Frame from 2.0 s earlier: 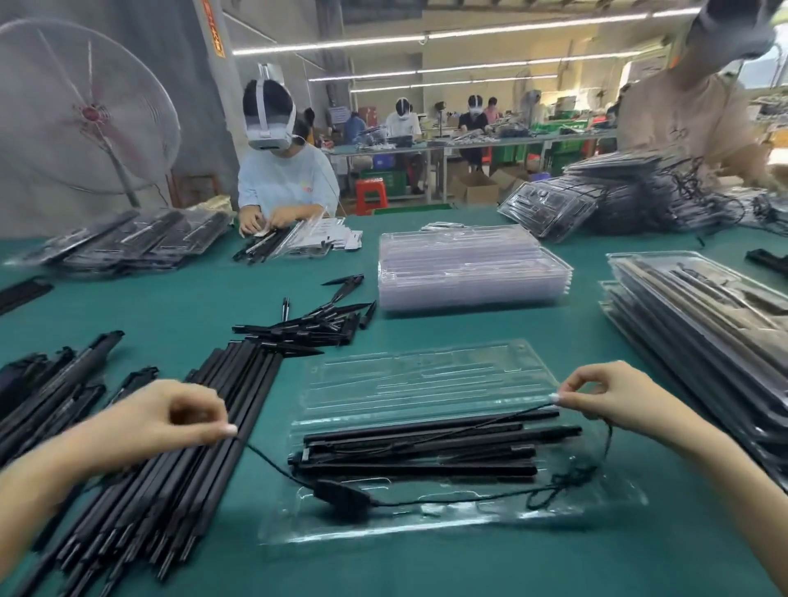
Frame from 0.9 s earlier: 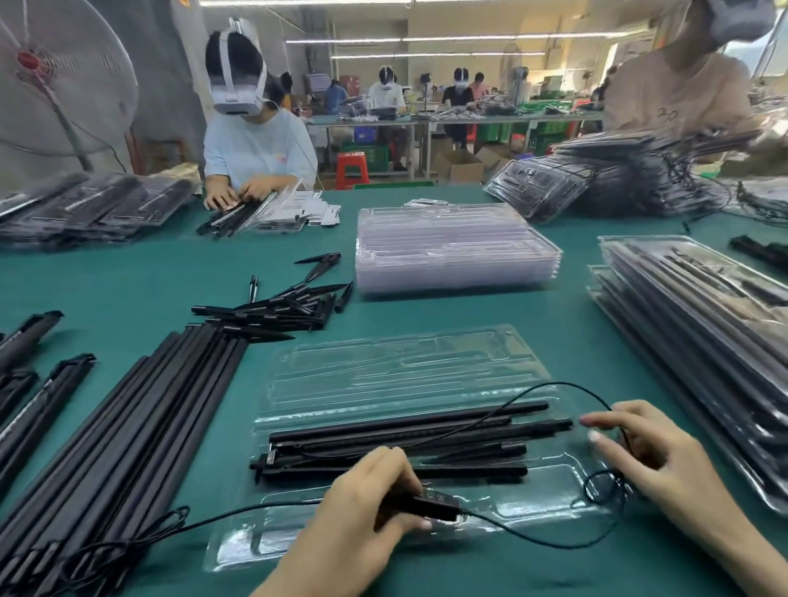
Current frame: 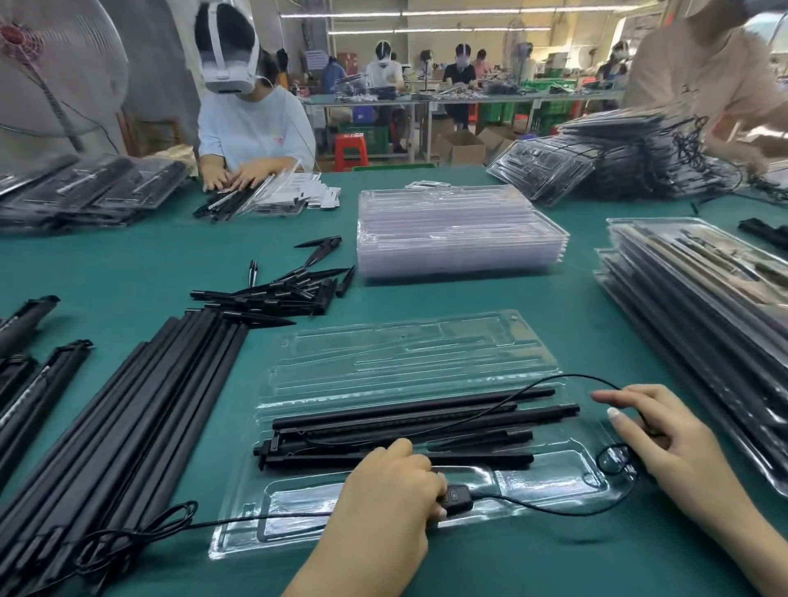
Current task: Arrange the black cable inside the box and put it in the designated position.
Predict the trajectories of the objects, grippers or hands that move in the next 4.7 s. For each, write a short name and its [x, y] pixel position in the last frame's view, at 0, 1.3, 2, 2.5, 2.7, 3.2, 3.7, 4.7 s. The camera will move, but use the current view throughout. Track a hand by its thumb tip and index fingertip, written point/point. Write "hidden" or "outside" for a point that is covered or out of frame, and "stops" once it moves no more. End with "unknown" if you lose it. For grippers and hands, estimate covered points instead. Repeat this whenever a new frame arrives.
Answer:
black cable with inline controller: [456, 500] [496, 494] [505, 494] [508, 489] [509, 489] [511, 493] [510, 492] [507, 483]
left hand: outside/[433, 559] [494, 480]/[489, 402] [499, 482]/[498, 407] [494, 475]/[513, 412] [493, 473]/[513, 410] [492, 473]/[513, 411] [493, 474]/[516, 411] [524, 482]/[519, 412]
right hand: [609, 417]/[591, 402] [637, 458]/[621, 419] [610, 461]/[576, 411] [569, 386]/[559, 375] [578, 385]/[563, 371] [575, 426]/[538, 383] [545, 429]/[524, 359] [536, 490]/[526, 480]

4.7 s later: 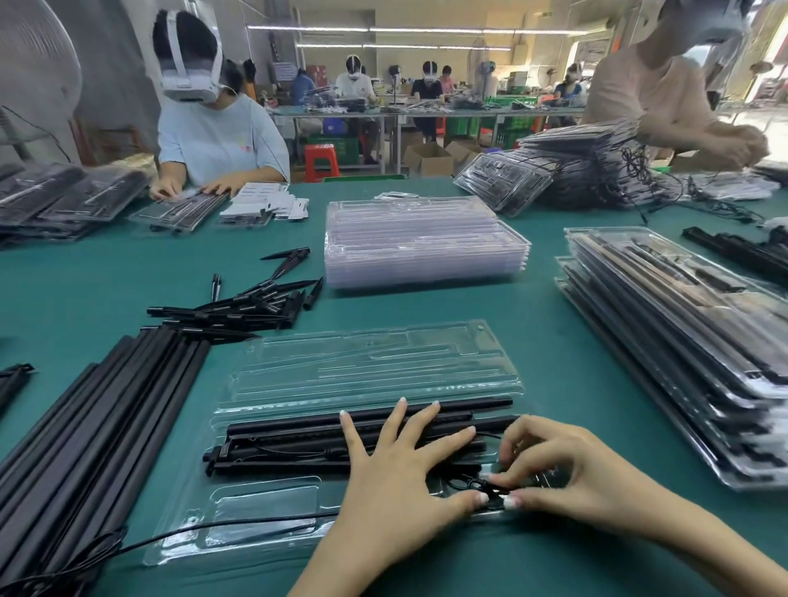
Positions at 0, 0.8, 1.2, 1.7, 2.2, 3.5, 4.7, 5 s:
black cable with inline controller: [474, 492] [368, 507] stops
left hand: [491, 490]/[485, 419] [485, 568]/[494, 528] [487, 498]/[491, 484] [498, 537]/[481, 490] outside/[505, 519] outside/[511, 528] [492, 552]/[518, 476] [491, 590]/[502, 516]
right hand: [502, 497]/[492, 487] [513, 491]/[481, 482] [513, 479]/[484, 477] [511, 475]/[480, 481] [523, 499]/[498, 481] [532, 432]/[514, 408] [522, 471]/[509, 460] [517, 465]/[522, 472]

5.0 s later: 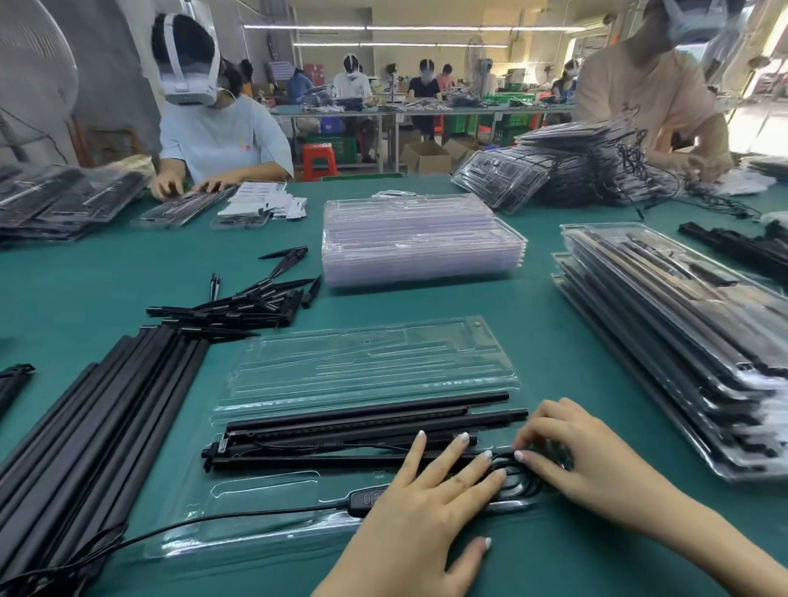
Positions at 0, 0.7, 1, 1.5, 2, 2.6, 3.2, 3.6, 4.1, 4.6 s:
transparent plastic clamshell box: [366, 421] [366, 421] [366, 421] [366, 421] [366, 421] [366, 421] [366, 421] [366, 421] [368, 421] [370, 451]
black cable with inline controller: [367, 500] [370, 502] [374, 506] [373, 505] [351, 503] [389, 496] [406, 497] [380, 499] [377, 500] [352, 512]
left hand: [487, 580]/[498, 508] [484, 573]/[497, 501] [483, 567]/[498, 494] [486, 575]/[503, 501] [457, 538]/[468, 467] [377, 487]/[392, 482] [389, 497]/[382, 502] [508, 528]/[501, 494] outside/[503, 522] outside/[501, 525]
right hand: [513, 459]/[517, 465] [511, 474]/[513, 461] [516, 465]/[525, 462] [525, 464]/[515, 450] [544, 492]/[521, 460] [531, 474]/[517, 453] [533, 475]/[516, 453] [530, 475]/[516, 452] [496, 355]/[509, 323] [545, 290]/[517, 374]

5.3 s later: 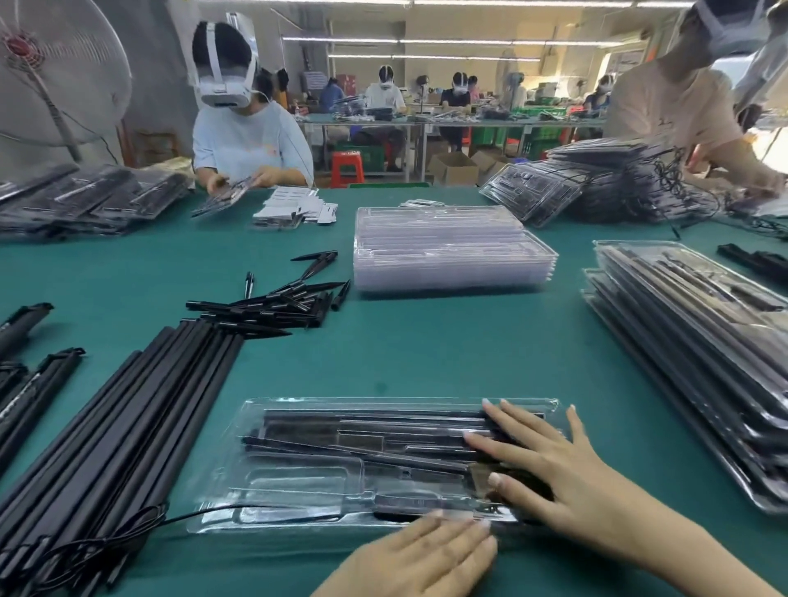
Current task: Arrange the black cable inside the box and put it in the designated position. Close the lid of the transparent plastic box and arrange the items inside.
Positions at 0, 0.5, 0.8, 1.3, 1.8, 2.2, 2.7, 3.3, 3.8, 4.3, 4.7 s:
transparent plastic clamshell box: [394, 465] [398, 464] [399, 464] [383, 467] [383, 469] [384, 468] [381, 470] [382, 454] [381, 457] [399, 462] [399, 461]
left hand: [493, 523]/[508, 513] [356, 463]/[362, 399] [356, 459]/[375, 412] [521, 480]/[517, 402] [524, 486]/[536, 437] [526, 481]/[537, 430] [522, 490]/[573, 480] [524, 505]/[549, 409] [523, 510]/[554, 421] [399, 542]/[406, 440] [376, 480]/[374, 400]
right hand: [503, 485]/[460, 440] [496, 485]/[466, 425] [495, 486]/[462, 430] [504, 481]/[468, 434] [576, 508]/[538, 367] [574, 503]/[485, 364] [567, 494]/[519, 365] [564, 468]/[584, 481] [558, 472]/[575, 486] [569, 450]/[603, 466] [418, 480]/[397, 435]

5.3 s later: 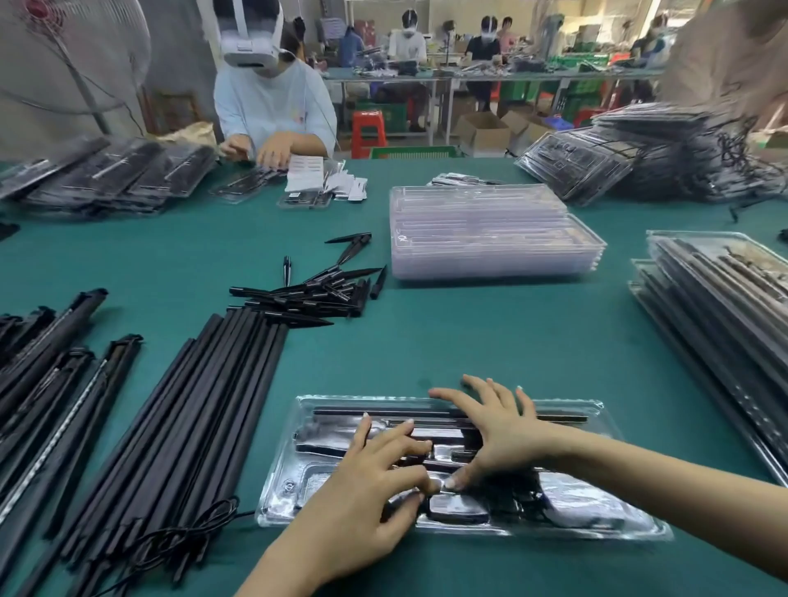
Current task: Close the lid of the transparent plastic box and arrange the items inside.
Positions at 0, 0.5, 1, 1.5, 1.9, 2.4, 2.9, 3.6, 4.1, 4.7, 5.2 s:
transparent plastic clamshell box: [456, 468] [450, 466] [451, 468] [466, 467] [463, 471] [448, 485] [449, 480] [452, 478] [453, 482] [453, 472] [459, 468]
left hand: [423, 489]/[436, 491] [456, 519]/[458, 493] [434, 484]/[454, 472] [280, 489]/[273, 445] [286, 494]/[276, 447] [297, 481]/[286, 453] [307, 479]/[272, 460] [294, 488]/[277, 460] [303, 486]/[280, 467] [305, 479]/[271, 485] [276, 480]/[280, 471]
right hand: [444, 483]/[425, 387] [449, 483]/[434, 377] [441, 485]/[431, 381] [290, 462]/[302, 362] [283, 491]/[274, 393] [295, 485]/[242, 378] [295, 488]/[236, 390] [292, 490]/[259, 395] [296, 484]/[257, 383] [285, 479]/[270, 390] [278, 463]/[261, 443]

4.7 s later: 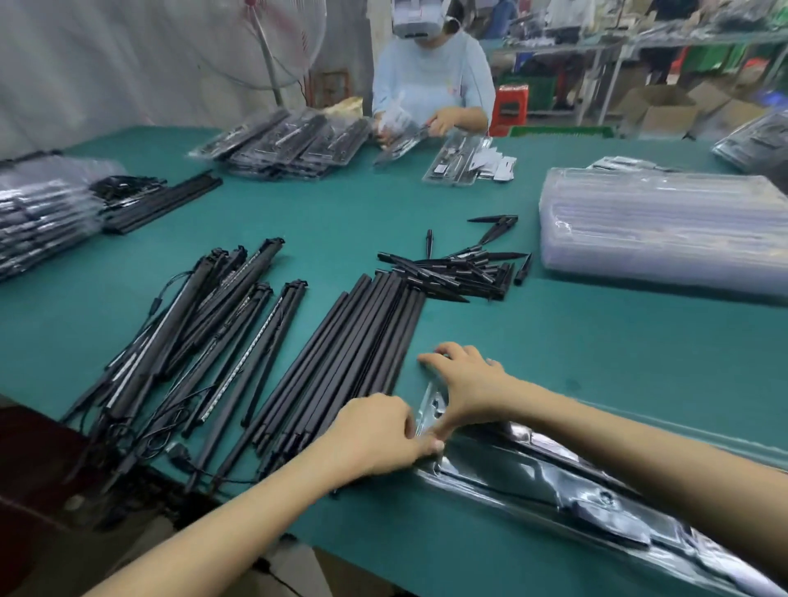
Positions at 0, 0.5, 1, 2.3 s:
transparent plastic clamshell box: [603, 486] [620, 485] [612, 481] [622, 489]
left hand: [442, 443]/[407, 438] [419, 436]/[426, 429] [423, 446]/[425, 436] [429, 460]/[414, 430]
right hand: [421, 437]/[413, 353] [424, 421]/[406, 398] [427, 434]/[417, 415] [430, 442]/[419, 420]

